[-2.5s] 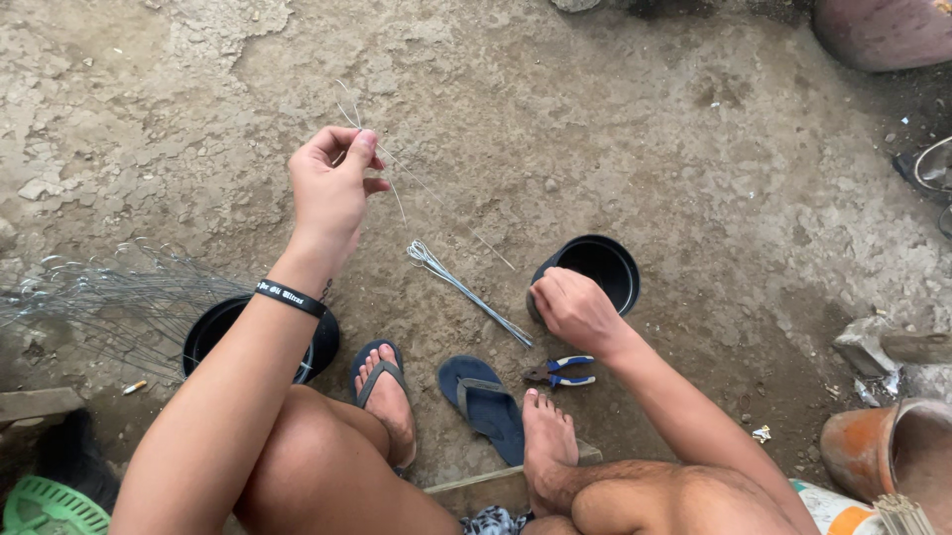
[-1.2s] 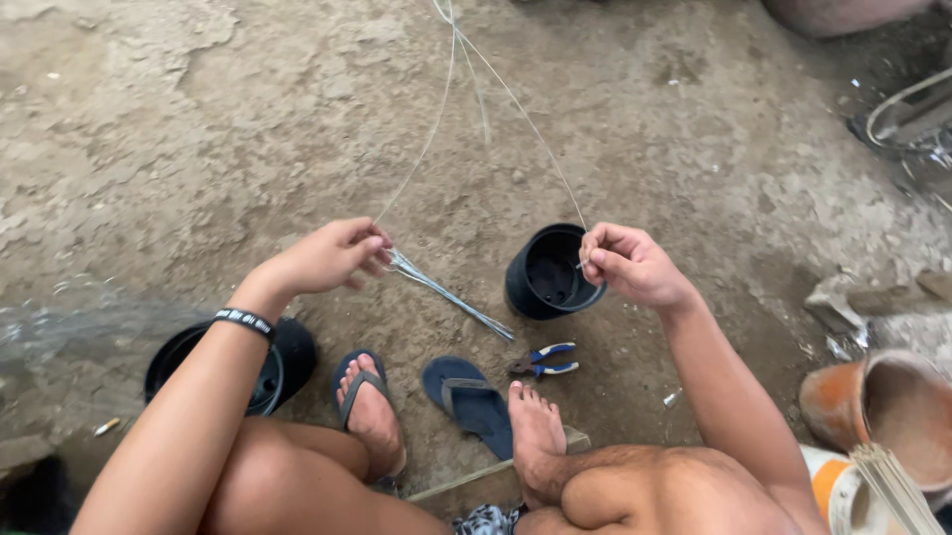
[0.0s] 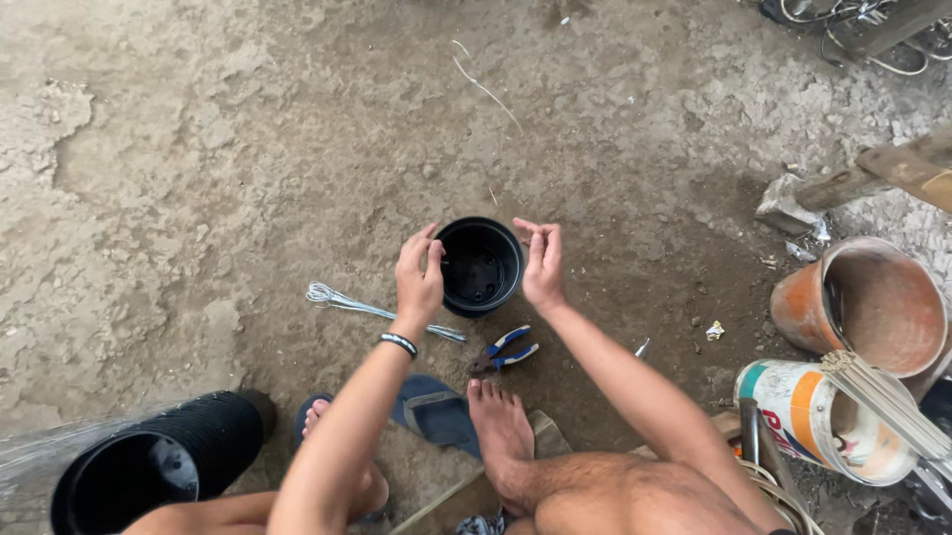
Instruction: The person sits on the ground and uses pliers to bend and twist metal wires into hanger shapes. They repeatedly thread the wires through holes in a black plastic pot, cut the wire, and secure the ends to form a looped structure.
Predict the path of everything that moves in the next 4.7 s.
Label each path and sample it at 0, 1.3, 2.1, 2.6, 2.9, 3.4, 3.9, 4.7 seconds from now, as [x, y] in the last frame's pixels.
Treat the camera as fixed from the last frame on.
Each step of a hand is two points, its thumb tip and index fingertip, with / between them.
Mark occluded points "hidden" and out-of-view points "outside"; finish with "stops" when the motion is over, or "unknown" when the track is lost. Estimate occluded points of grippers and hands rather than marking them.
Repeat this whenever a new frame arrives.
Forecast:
black plastic pot: [479, 265] [481, 269] [491, 272] [486, 272] [489, 269] [503, 257] [511, 222] [495, 250]
three-legged looped wire hanger: [491, 119] [461, 131] [467, 123] [469, 125] [472, 122] [498, 111] [504, 102] [488, 68]
left hand: [440, 241]/[440, 245] [443, 252]/[448, 242] [445, 240]/[454, 244] [441, 242]/[454, 247] [443, 238]/[456, 245] [459, 217]/[466, 225] [465, 180]/[474, 190] [457, 197]/[462, 214]
right hand: [534, 215]/[524, 218] [528, 234]/[523, 229] [550, 214]/[544, 217] [530, 234]/[526, 238] [535, 231]/[529, 233] [560, 213]/[550, 215] [568, 169]/[555, 174] [542, 181]/[537, 187]

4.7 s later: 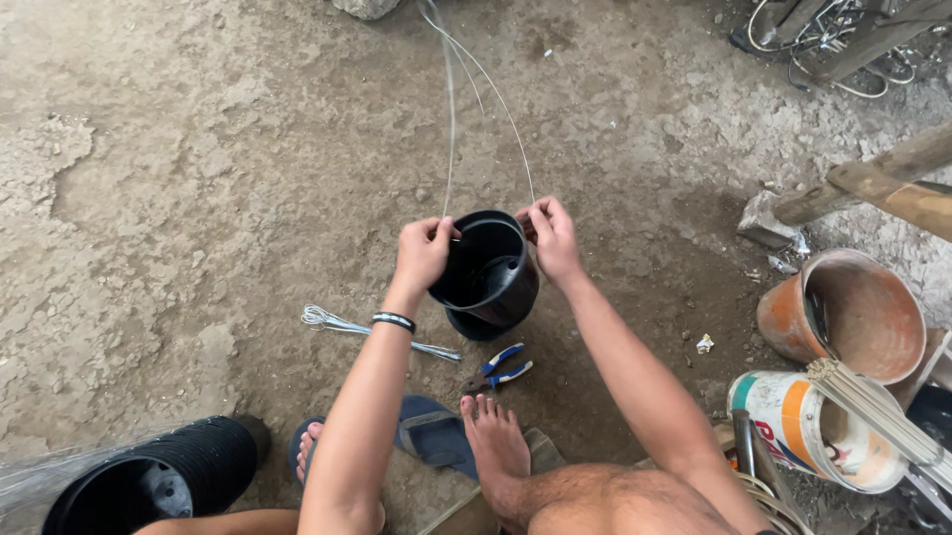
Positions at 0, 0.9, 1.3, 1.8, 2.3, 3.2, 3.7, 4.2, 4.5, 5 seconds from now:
black plastic pot: [486, 267] [449, 332] [444, 336] [444, 334] [447, 306] [464, 297] [474, 285] [493, 266] [505, 260] [515, 285]
three-legged looped wire hanger: [476, 97] [344, 107] [324, 120] [295, 137] [361, 90] [461, 22] [506, 100] [551, 87] [494, 101] [541, 97]
left hand: [449, 218]/[454, 234] [415, 264]/[426, 281] [408, 266]/[422, 285] [405, 264]/[420, 282] [389, 253]/[400, 262] [409, 254]/[415, 258] [424, 253]/[424, 251] [451, 291]/[460, 283] [441, 288]/[447, 272] [433, 285]/[439, 267]
right hand: [530, 201]/[526, 207] [515, 277]/[515, 281] [505, 291]/[507, 296] [502, 285]/[501, 289] [503, 273]/[486, 254] [498, 261]/[518, 259] [510, 241]/[527, 250] [527, 224]/[545, 232] [536, 222]/[553, 229] [537, 245]/[553, 247]

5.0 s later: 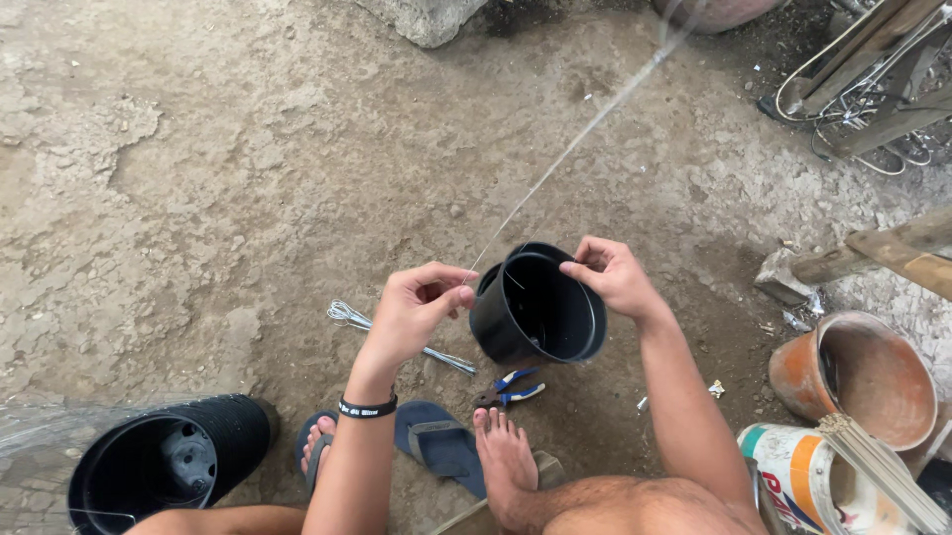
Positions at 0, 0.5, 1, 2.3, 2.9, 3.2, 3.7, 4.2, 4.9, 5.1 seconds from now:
black plastic pot: [538, 305] [554, 321] [551, 318] [541, 306] [515, 297] [509, 299] [504, 300] [507, 301] [502, 293] [500, 281]
three-legged looped wire hanger: [588, 131] [605, 134] [600, 133] [589, 125] [535, 122] [525, 122] [544, 133] [557, 126] [521, 114] [526, 113]
left hand: [466, 291]/[473, 276] [501, 295]/[506, 276] [495, 291]/[500, 274] [491, 283]/[492, 268] [478, 284]/[467, 261] [470, 284]/[461, 266] [464, 275]/[454, 269] stops
right hand: [564, 269]/[579, 273] [570, 276]/[583, 276] [569, 274]/[582, 276] [565, 270]/[580, 274] [553, 263]/[569, 268] [549, 264]/[564, 268] [542, 264]/[556, 272] [542, 269]/[556, 273] [479, 341]/[475, 312] [489, 332]/[479, 312]

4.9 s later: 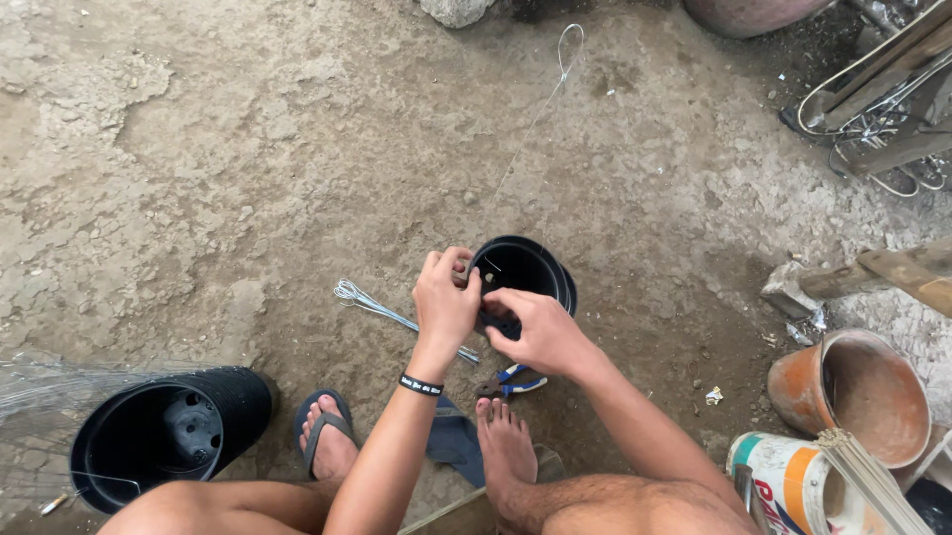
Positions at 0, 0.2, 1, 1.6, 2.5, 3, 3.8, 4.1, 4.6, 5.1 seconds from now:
black plastic pot: [515, 285] [514, 273] [504, 295] [495, 297] [498, 298] [503, 292] [504, 298] [507, 296] [506, 288] [523, 239]
three-legged looped wire hanger: [550, 104] [556, 103] [489, 130] [503, 134] [503, 136] [512, 136] [483, 147] [446, 158] [475, 139] [399, 95]
left hand: [476, 270]/[470, 257] [476, 267]/[467, 255] [509, 295]/[509, 287] [507, 307]/[507, 298] [511, 309]/[511, 301] [512, 311]/[516, 309] [508, 315]/[512, 306] [510, 318]/[506, 315] [504, 310]/[497, 302] [485, 270]/[477, 270]
right hand: [489, 331]/[487, 302] [499, 323]/[491, 302] [538, 286]/[529, 270] [518, 276]/[513, 275] [516, 275]/[513, 275] [518, 271]/[515, 275] [514, 292]/[508, 287] [534, 321]/[524, 303] [527, 322]/[526, 312] [503, 299]/[501, 288]

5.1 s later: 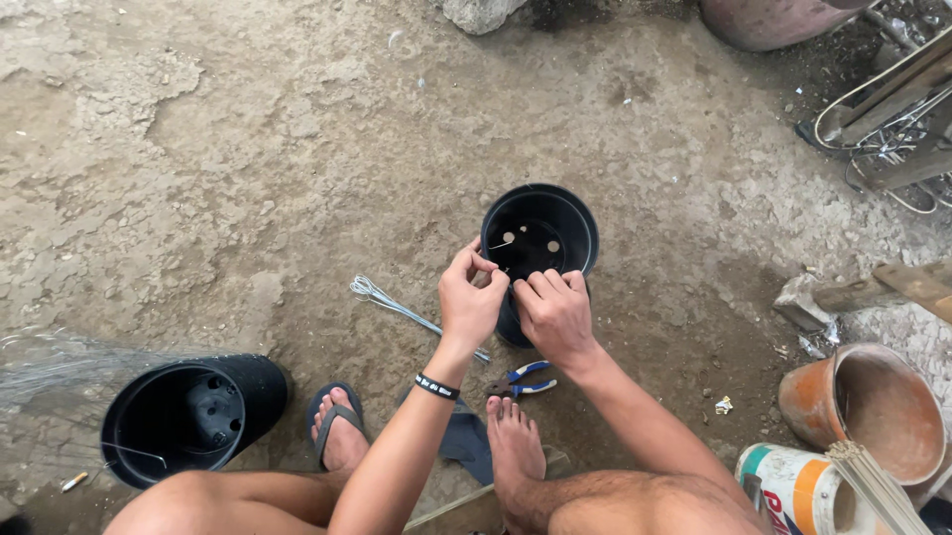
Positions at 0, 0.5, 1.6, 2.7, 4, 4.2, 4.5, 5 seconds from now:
black plastic pot: [538, 241] [531, 235] [522, 275] [529, 304] [523, 291] [525, 289] [516, 287] [523, 274]
three-legged looped wire hanger: [424, 97] hidden [605, 145] [554, 153] [526, 138] [527, 145] [483, 153] [543, 137]
left hand: [500, 269]/[492, 270] [492, 263]/[474, 250] [540, 300]/[530, 290] [538, 310]/[531, 300] [525, 299]/[524, 293] [520, 301]/[515, 272] [513, 326]/[518, 315] [521, 303]/[511, 298]
right hand: [517, 298]/[516, 287] [512, 292]/[511, 283] [561, 274]/[559, 263] [543, 290]/[541, 289] [548, 301]/[546, 285] [545, 308]/[542, 293] [539, 327]/[534, 315] [535, 314]/[533, 301]

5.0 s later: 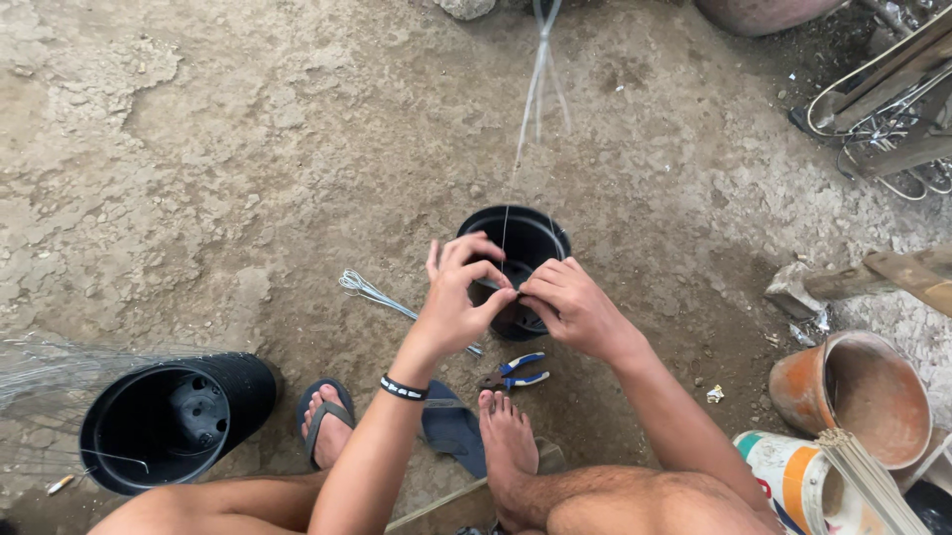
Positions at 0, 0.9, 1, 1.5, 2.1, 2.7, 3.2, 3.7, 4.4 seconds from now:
black plastic pot: [513, 267] [529, 238] [528, 230] [479, 276] [394, 307] [337, 344] [363, 344] [373, 346] [338, 376]
three-legged looped wire hanger: [533, 126] [497, 112] [469, 104] [316, 235] [240, 219] [140, 198] [206, 235] [200, 239] [136, 274]
left hand: [512, 297]/[502, 292] [490, 271]/[462, 248] [487, 267]/[469, 255] [429, 262]/[436, 236] [136, 171]/[225, 152] [74, 174]/[114, 164] [131, 152]/[180, 188] [115, 158]/[168, 184] [19, 184]/[81, 222]
right hand: [526, 307]/[524, 294] [508, 302]/[503, 281] [506, 296]/[501, 273] [526, 329]/[514, 276] [420, 352]/[432, 332] [366, 392]/[359, 374] [390, 406]/[377, 392] [405, 408]/[384, 405] [383, 434]/[382, 423]

